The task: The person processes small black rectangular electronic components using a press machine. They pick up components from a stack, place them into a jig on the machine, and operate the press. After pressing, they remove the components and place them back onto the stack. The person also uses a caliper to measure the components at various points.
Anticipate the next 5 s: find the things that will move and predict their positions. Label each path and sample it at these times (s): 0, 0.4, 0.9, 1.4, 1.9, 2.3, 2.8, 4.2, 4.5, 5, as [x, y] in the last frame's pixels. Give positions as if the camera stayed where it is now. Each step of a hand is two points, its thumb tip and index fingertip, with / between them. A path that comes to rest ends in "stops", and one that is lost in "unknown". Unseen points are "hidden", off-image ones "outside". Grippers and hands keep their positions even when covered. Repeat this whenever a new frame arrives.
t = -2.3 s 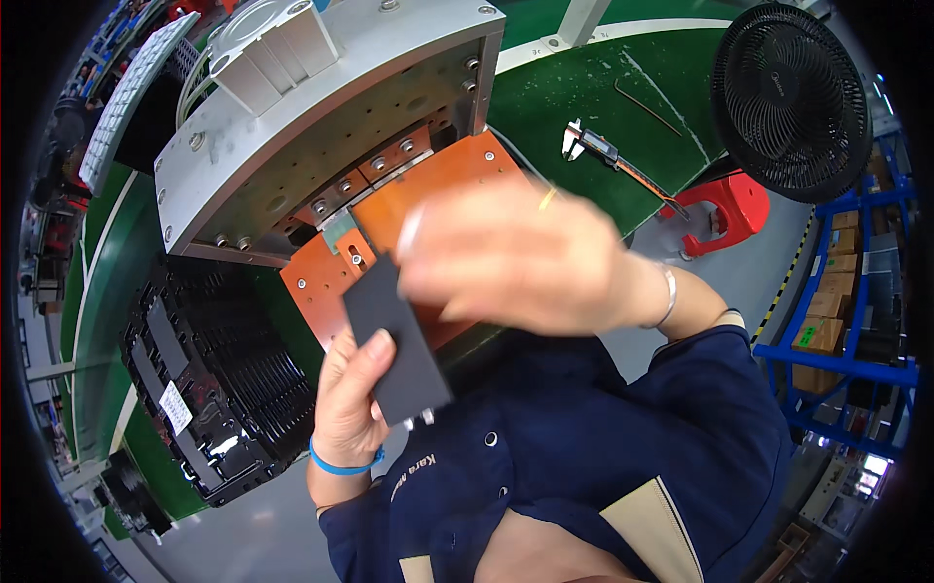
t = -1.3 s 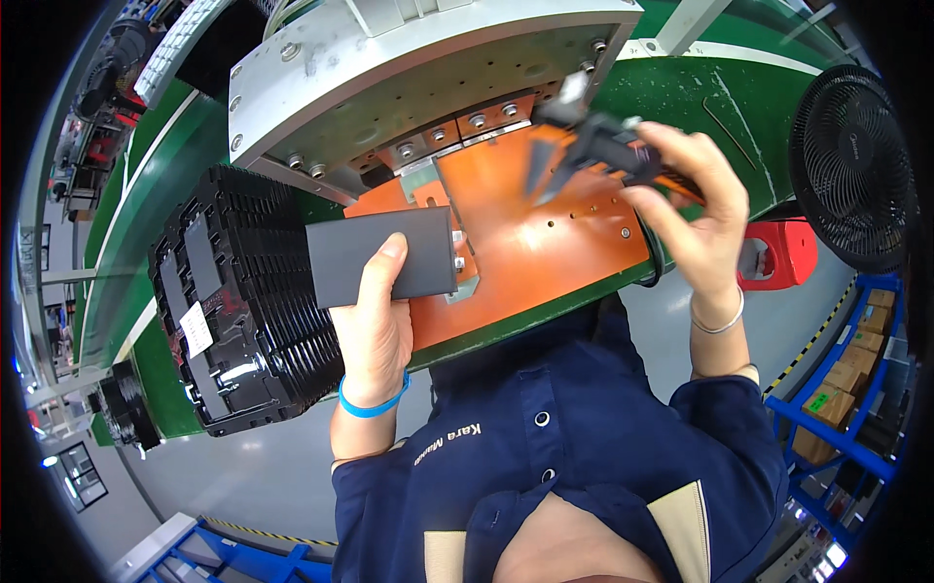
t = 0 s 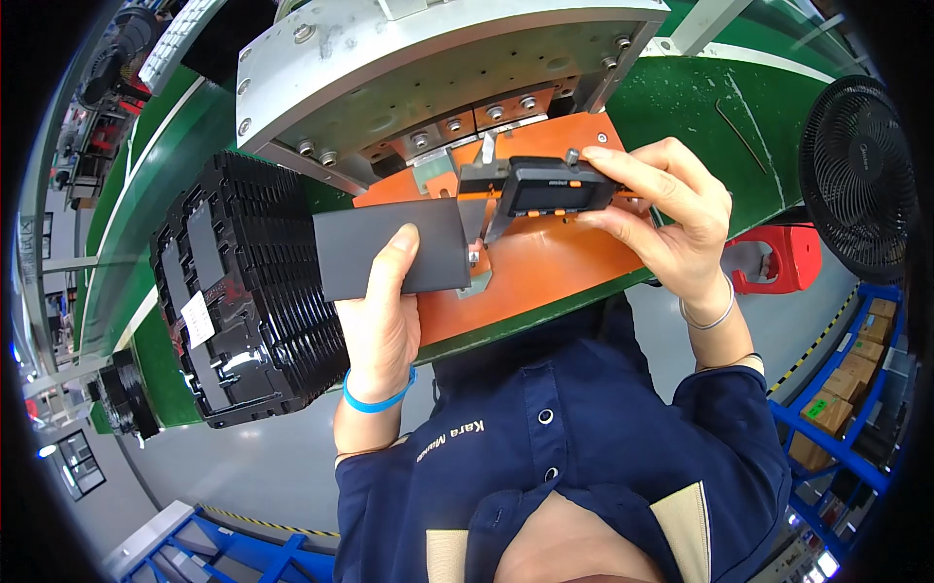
black rectangular battery cell: [391, 249] [390, 248] [404, 241] [252, 374] [255, 362] [253, 357] [247, 366] [257, 331] [246, 330] [147, 438]
digital caliper: [562, 188] [550, 201] [576, 188] [699, 152] [688, 152] [682, 152] [681, 153] [673, 153] stops
black plastic tray of cells with white label: [204, 309] [204, 309] [204, 309] [204, 309] [204, 309] [204, 309] [204, 309] [215, 303] [202, 303] [114, 408]
left hand: [388, 238]/[390, 211] [384, 241]/[375, 209] [395, 251]/[384, 228] [252, 383]/[233, 361] [272, 379]/[235, 350] [256, 362]/[227, 342] [261, 376]/[214, 374] [181, 381]/[183, 382] [167, 394]/[162, 371] [135, 513]/[123, 485]
right hand: [585, 218]/[587, 148] [576, 227]/[575, 160] [608, 213]/[612, 143] [704, 167]/[713, 146] [692, 166]/[700, 146] [689, 166]/[694, 144] [688, 168]/[693, 145] [674, 171]/[684, 148] [674, 170]/[685, 147] [677, 163]/[696, 134]

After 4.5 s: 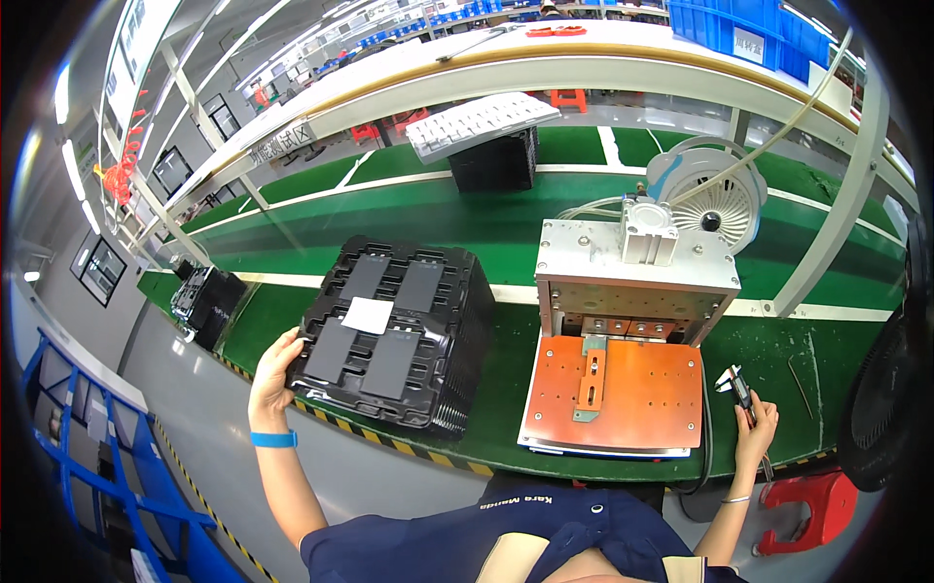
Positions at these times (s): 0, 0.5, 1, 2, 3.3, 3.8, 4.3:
black rectangular battery cell: [390, 363] [260, 341] hidden hidden hidden hidden hidden
black plastic tray of cells with white label: [376, 321] [253, 300] [213, 199] [392, 41] [492, 28] hidden hidden
left hand: [297, 340]/[303, 325] [179, 351]/[191, 332] [136, 282]/[141, 273] [296, 67]/[297, 69] outside unknown
right hand: [742, 411]/[755, 393] [745, 405]/[766, 382] [584, 98]/[574, 47] [507, 54]/[542, 51] [620, 40]/[628, 34] unknown

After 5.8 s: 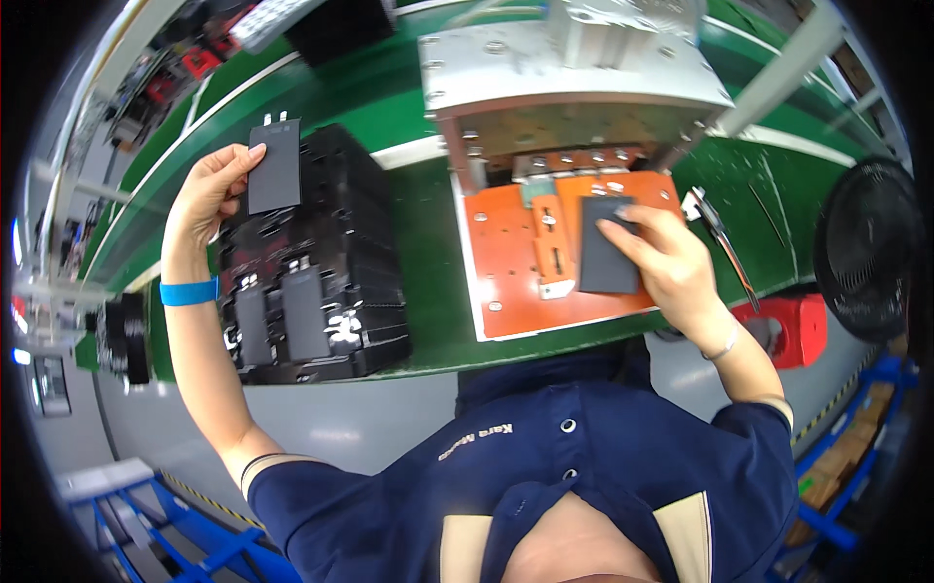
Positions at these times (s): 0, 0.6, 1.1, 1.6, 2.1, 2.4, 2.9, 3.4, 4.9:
black rectangular battery cell: [609, 245] [594, 256] [591, 257] [588, 261] [582, 243] [580, 244] [583, 254] [585, 258] [599, 238]
black rectangular battery cell: [274, 166] [334, 157] stops
left hand: [260, 148]/[244, 170] [363, 331]/[342, 349] [436, 285]/[426, 328] [453, 288]/[437, 265] [462, 288]/[443, 263] [451, 284]/[433, 272] [456, 289]/[440, 305] [442, 284]/[433, 300] [518, 298]/[499, 295]
right hand: [639, 250]/[610, 225] [597, 226]/[590, 203] [590, 234]/[571, 206] [605, 312]/[605, 255] [597, 294]/[600, 249] [597, 292]/[599, 249] [589, 299]/[600, 248] [586, 292]/[600, 252] [631, 249]/[644, 218]

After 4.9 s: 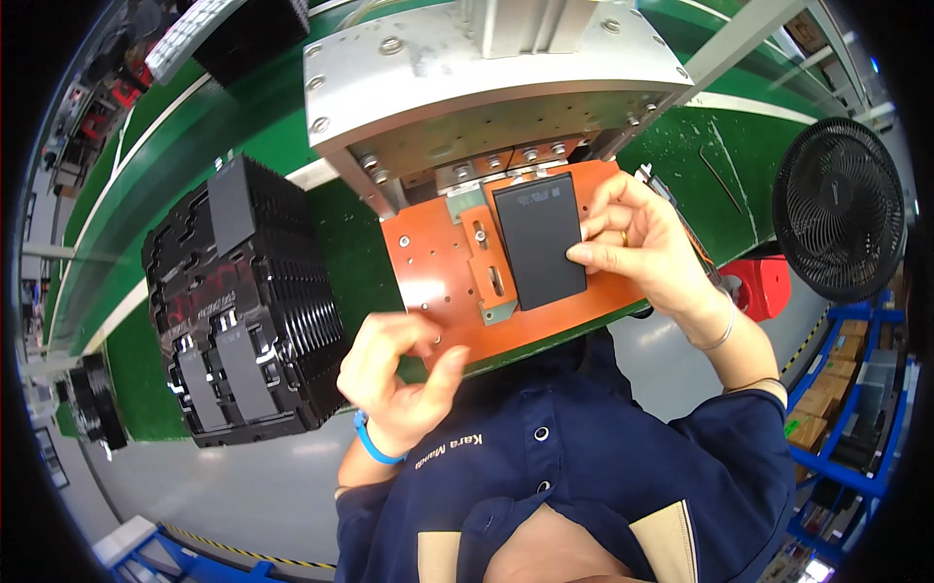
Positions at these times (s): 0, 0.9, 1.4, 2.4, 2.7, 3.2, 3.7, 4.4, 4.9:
black rectangular battery cell: [540, 240] [181, 263] [171, 285] stops
black rectangular battery cell: [231, 206] [233, 197] [477, 333] [537, 266] [536, 266] [536, 259] [521, 231] [524, 241] [525, 242]
left hand: [456, 328]/[434, 331] [162, 277]/[153, 276] [198, 396]/[193, 425] [533, 394]/[535, 307] [530, 394]/[530, 307] [447, 348]/[431, 270] [439, 322]/[433, 267] [433, 329]/[448, 291] [430, 328]/[449, 294]
right hand: [577, 254]/[589, 217] [248, 207]/[217, 199] [504, 345]/[477, 331] [534, 233]/[522, 207] [536, 236]/[513, 211] [558, 327]/[548, 275] [544, 299]/[539, 255] [538, 308]/[542, 262] [536, 304]/[545, 264]

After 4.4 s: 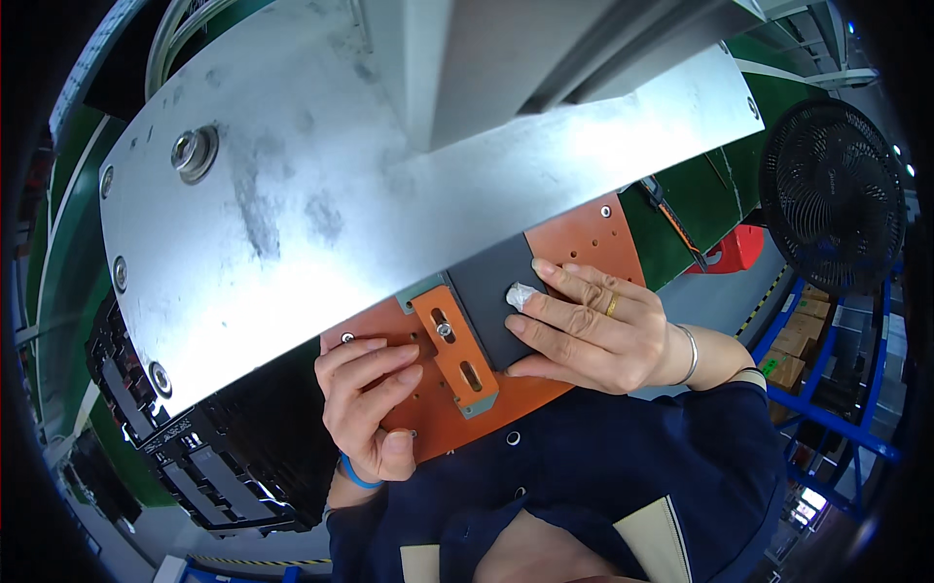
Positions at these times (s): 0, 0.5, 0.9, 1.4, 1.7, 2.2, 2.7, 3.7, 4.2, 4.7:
black rectangular battery cell: [499, 299] [500, 300] [503, 303] [497, 294] [508, 300] [523, 402] [421, 523] [140, 401] [149, 371] [143, 371]
left hand: [409, 437]/[414, 369] [406, 437]/[416, 372] [405, 438]/[418, 373] [404, 425]/[407, 359] [418, 403]/[404, 347] [484, 422]/[452, 390] [441, 508]/[405, 492] [138, 453]/[123, 446] [159, 455]/[145, 457] [191, 464]/[173, 481]
right hand: [520, 362]/[522, 317] [518, 358]/[526, 319] [518, 360]/[526, 321] [531, 383]/[517, 322] [582, 264]/[554, 216] [564, 382]/[588, 331] [477, 510]/[464, 481] [201, 394]/[179, 393] [150, 351]/[118, 330] [225, 444]/[216, 443]

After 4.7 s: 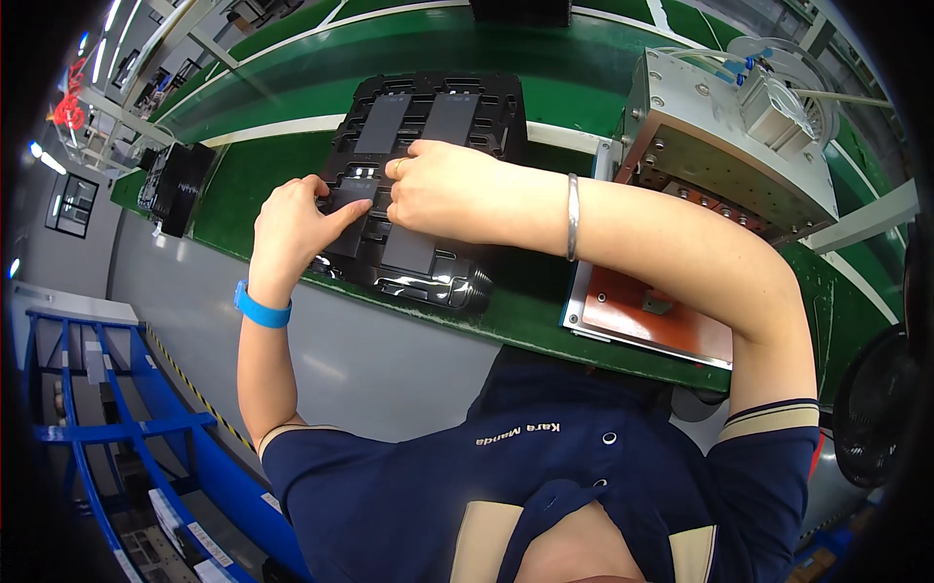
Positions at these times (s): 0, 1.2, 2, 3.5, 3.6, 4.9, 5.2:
black rectangular battery cell: [413, 236] [699, 279] [690, 293] [689, 291] [690, 292] [688, 266] [683, 273]
black rectangular battery cell: [349, 216] [480, 103] [524, 114] [524, 114] [524, 114] [524, 114] hidden
left hand: [363, 207]/[318, 205] [482, 82]/[466, 91] [643, 387]/[671, 316] [641, 388]/[666, 322] [642, 388]/[666, 321] [650, 390]/[673, 297] [650, 389]/[669, 303]
right hand: [429, 216]/[422, 209] [712, 298]/[701, 258] [698, 268]/[698, 245] [710, 271]/[711, 243] [710, 272]/[709, 243] [682, 324]/[696, 291] [679, 327]/[698, 293]

